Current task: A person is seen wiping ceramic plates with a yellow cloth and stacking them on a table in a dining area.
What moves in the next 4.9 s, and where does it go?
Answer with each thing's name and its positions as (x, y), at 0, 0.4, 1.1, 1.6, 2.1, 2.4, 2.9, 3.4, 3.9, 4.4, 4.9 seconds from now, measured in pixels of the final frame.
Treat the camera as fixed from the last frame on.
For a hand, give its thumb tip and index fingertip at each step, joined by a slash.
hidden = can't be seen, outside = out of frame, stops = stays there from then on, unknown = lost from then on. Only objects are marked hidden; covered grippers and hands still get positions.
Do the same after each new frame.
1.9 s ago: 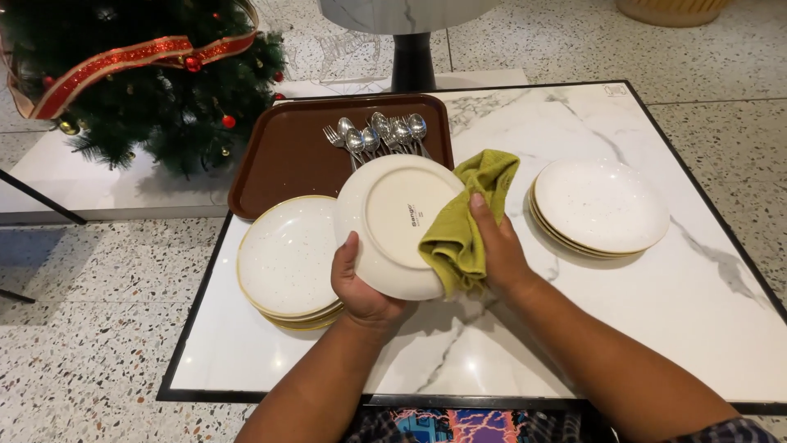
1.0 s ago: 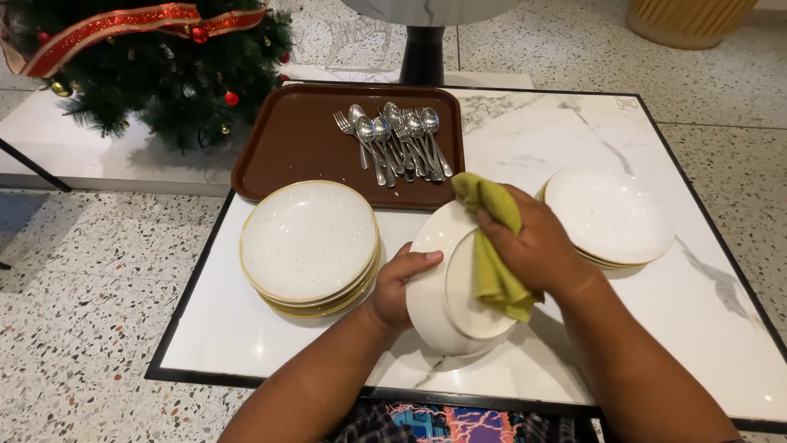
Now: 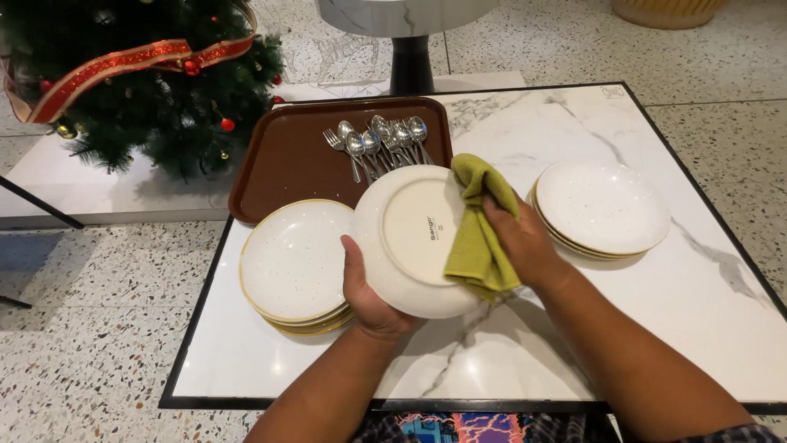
white ceramic plate with yellow rim: (424, 241) (455, 261) (431, 238) (409, 228) (433, 238) (396, 225) (437, 193) (324, 287) (312, 288) (307, 259) (311, 250)
yellow-green cloth: (482, 229) (430, 273) (431, 256) (431, 253) (453, 240) (444, 235) (526, 205) (387, 259) (368, 265) (393, 232) (617, 302)
left hand: (351, 238)/(391, 192) (363, 252)/(439, 227) (360, 234)/(423, 204) (350, 226)/(393, 194) (371, 225)/(423, 200) (327, 230)/(364, 189) (347, 228)/(380, 235) (264, 331)/(270, 331) (251, 321)/(263, 318) (248, 306)/(264, 290) outside/(302, 440)
right hand: (484, 201)/(471, 187) (435, 287)/(407, 222) (436, 286)/(409, 228) (441, 285)/(415, 233) (443, 276)/(418, 217) (459, 267)/(427, 222) (500, 208)/(494, 191) (390, 287)/(394, 264) (378, 263)/(370, 263) (425, 242)/(393, 225) (648, 286)/(630, 260)

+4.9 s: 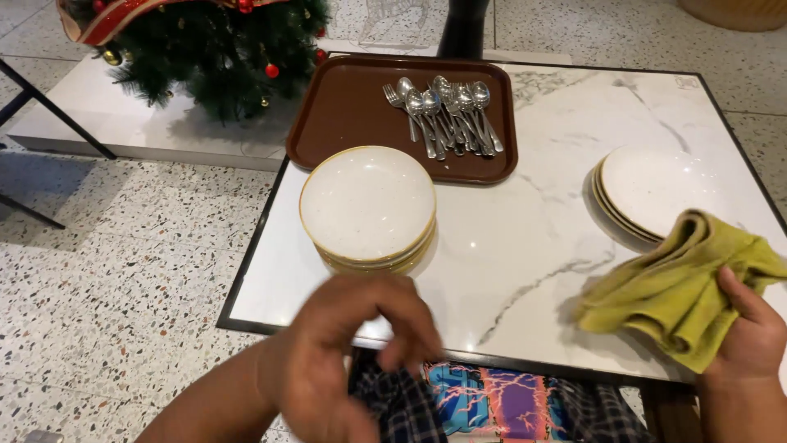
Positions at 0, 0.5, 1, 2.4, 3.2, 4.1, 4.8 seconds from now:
white ceramic plate with yellow rim: (670, 191) (670, 191) (670, 191) (678, 194) (626, 187) (542, 231) (535, 213)
yellow-green cloth: (676, 285) (735, 322) (700, 322) (699, 325) (707, 319) (580, 205) (543, 219)
right hand: (715, 273)/(698, 247) (771, 326)/(753, 298) (741, 329)/(749, 305) (730, 329)/(726, 314) (730, 323)/(722, 304) (541, 238)/(548, 180) (522, 277)/(492, 226)

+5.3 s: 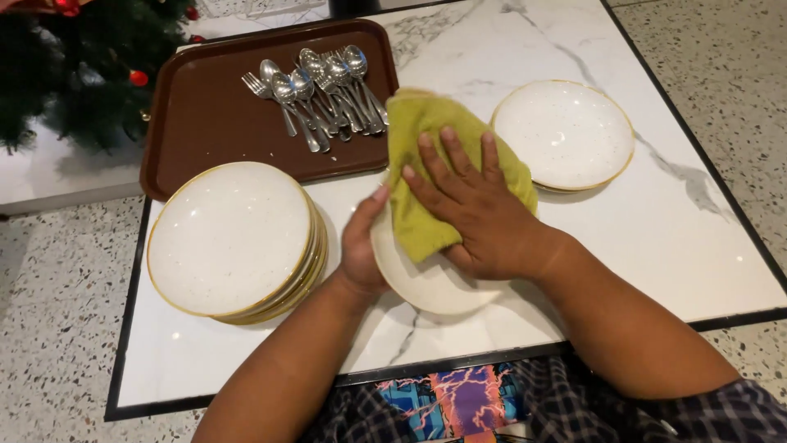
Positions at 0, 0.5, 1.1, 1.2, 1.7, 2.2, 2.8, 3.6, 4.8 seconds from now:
white ceramic plate with yellow rim: (445, 234) (447, 245) (410, 190) (432, 199) (419, 201) (426, 223) (372, 176) (433, 225) (379, 179)
yellow-green cloth: (449, 172) (445, 193) (416, 230) (430, 224) (453, 159) (432, 178) (423, 197) (454, 172) (435, 195)
left hand: (379, 190)/(420, 163) (390, 187)/(424, 163) (336, 190)/(385, 172) (360, 195)/(394, 191) (348, 176)/(403, 149) (368, 177)/(415, 159) (309, 186)/(342, 142) (373, 189)/(415, 169) (304, 172)/(349, 135)
right hand: (438, 248)/(410, 168) (436, 249)/(396, 183) (395, 310)/(365, 231) (390, 307)/(373, 224) (444, 240)/(423, 162) (452, 243)/(404, 179) (435, 267)/(400, 203) (440, 254)/(407, 177) (447, 242)/(408, 189)

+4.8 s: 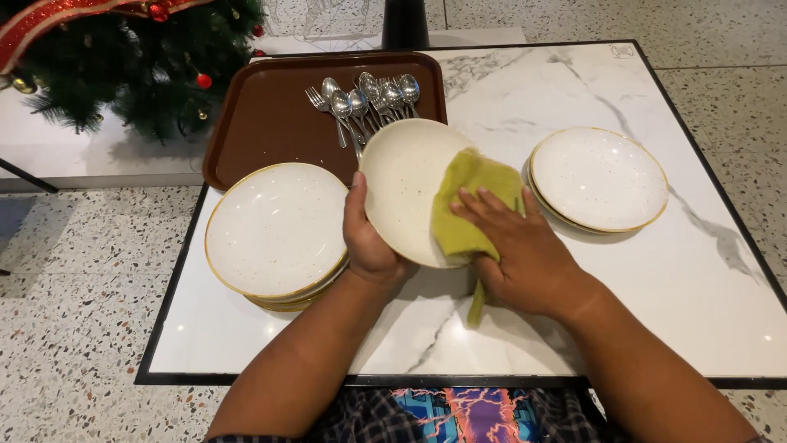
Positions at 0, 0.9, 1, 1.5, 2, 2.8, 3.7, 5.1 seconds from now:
white ceramic plate with yellow rim: (428, 193) (473, 245) (477, 249) (465, 228) (443, 206) (449, 217) (456, 220) (456, 211)
yellow-green cloth: (476, 215) (498, 210) (489, 222) (485, 191) (477, 182) (469, 222) (481, 204) (467, 212)
left hand: (364, 178)/(406, 151) (423, 194)/(471, 178) (428, 198)/(474, 182) (412, 190)/(457, 173) (391, 190)/(411, 148) (392, 191)/(424, 166) (402, 193)/(449, 167) (398, 195)/(438, 171)
right hand: (482, 261)/(451, 207) (475, 257)/(448, 193) (452, 283)/(423, 219) (458, 261)/(460, 184) (481, 247)/(455, 184) (429, 302)/(422, 211) (471, 265)/(436, 200) (445, 282)/(412, 224)

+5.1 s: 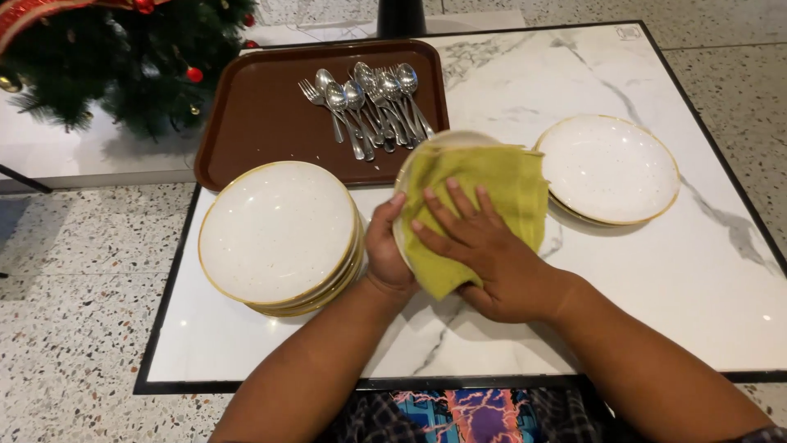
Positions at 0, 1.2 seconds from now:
white ceramic plate with yellow rim: (461, 209) (468, 239)
yellow-green cloth: (472, 212) (521, 193)
left hand: (399, 194)/(441, 168) (430, 218)/(440, 236)
right hand: (450, 285)/(414, 225) (519, 191)/(515, 154)

